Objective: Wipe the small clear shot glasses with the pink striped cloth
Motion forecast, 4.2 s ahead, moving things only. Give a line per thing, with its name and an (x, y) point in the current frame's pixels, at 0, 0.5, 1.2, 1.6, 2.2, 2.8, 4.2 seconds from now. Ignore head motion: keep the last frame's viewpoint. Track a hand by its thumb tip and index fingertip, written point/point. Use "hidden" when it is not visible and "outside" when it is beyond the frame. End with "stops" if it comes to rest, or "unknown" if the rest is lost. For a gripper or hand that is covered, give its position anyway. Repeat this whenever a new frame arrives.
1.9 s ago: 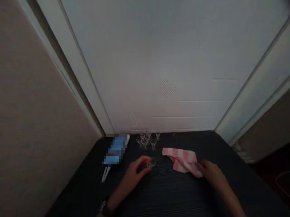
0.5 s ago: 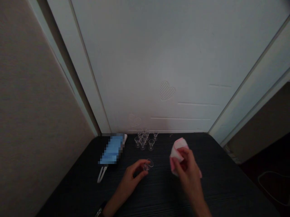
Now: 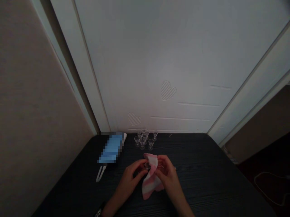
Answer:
left hand: (147, 170)/(149, 162) (147, 171)/(150, 173) (142, 163)/(147, 170) (148, 171)/(148, 167) (145, 167)/(144, 157) (145, 169)/(146, 162) (144, 166)/(146, 159)
right hand: (155, 169)/(156, 160) (151, 170)/(150, 173) (156, 165)/(157, 169) (159, 162)/(159, 165) (160, 162)/(160, 165) (158, 162)/(159, 165) (157, 163)/(156, 161)

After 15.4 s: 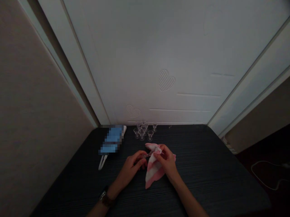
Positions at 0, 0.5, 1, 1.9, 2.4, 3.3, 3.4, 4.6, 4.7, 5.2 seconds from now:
left hand: (147, 158)/(149, 156) (147, 159)/(149, 155) (148, 160)/(149, 154) (147, 159)/(149, 155) (146, 157)/(148, 154) (146, 158)/(148, 152) (147, 159)/(148, 151) (146, 158)/(145, 152) (145, 158)/(145, 152) (141, 153)/(143, 149)

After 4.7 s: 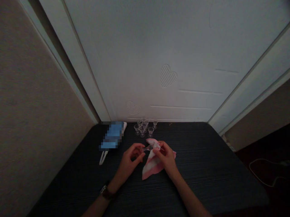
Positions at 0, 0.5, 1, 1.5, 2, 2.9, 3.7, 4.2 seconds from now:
pink and white striped cloth: (154, 159) (155, 159) (156, 155) (155, 158) (154, 161) (148, 168) (152, 162) (152, 161)
small clear stemmed shot glass: (147, 148) (143, 151) (144, 151) (146, 153) (145, 154) (151, 154) (152, 152) (153, 150)
left hand: (145, 154)/(145, 148) (141, 149)/(143, 145) (145, 154)/(146, 147) (147, 157)/(147, 146) (149, 161)/(151, 155) (151, 161)/(153, 162) (149, 158)/(151, 149) (146, 154)/(149, 148)
right hand: (155, 150)/(158, 150) (157, 149)/(157, 147) (148, 158)/(148, 147) (147, 159)/(147, 157) (151, 156)/(147, 154) (148, 159)/(147, 154) (154, 152)/(155, 149) (157, 148)/(157, 148)

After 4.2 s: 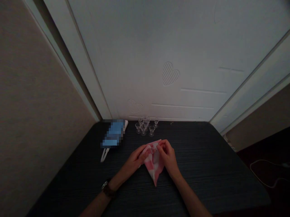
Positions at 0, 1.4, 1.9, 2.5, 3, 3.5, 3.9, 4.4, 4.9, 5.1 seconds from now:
pink and white striped cloth: (153, 160) (147, 155) (148, 154) (148, 154) (146, 155) (146, 153) (147, 153) stops
small clear stemmed shot glass: (155, 149) (152, 151) (152, 150) (150, 150) (151, 154) (150, 151) (151, 150) stops
left hand: (148, 152)/(150, 146) (140, 145)/(148, 145) (148, 156)/(148, 147) (148, 155)/(148, 148) (147, 157)/(149, 149) (145, 157)/(147, 149) (146, 153)/(146, 147) (146, 155)/(148, 148) (145, 151)/(144, 146) (147, 151)/(145, 147)
right hand: (158, 147)/(159, 147) (154, 152)/(156, 149) (158, 149)/(157, 147) (157, 151)/(154, 146) (150, 158)/(147, 149) (153, 154)/(151, 155) (154, 152)/(155, 146) (154, 151)/(155, 154) (154, 152)/(155, 143) (155, 152)/(153, 143)

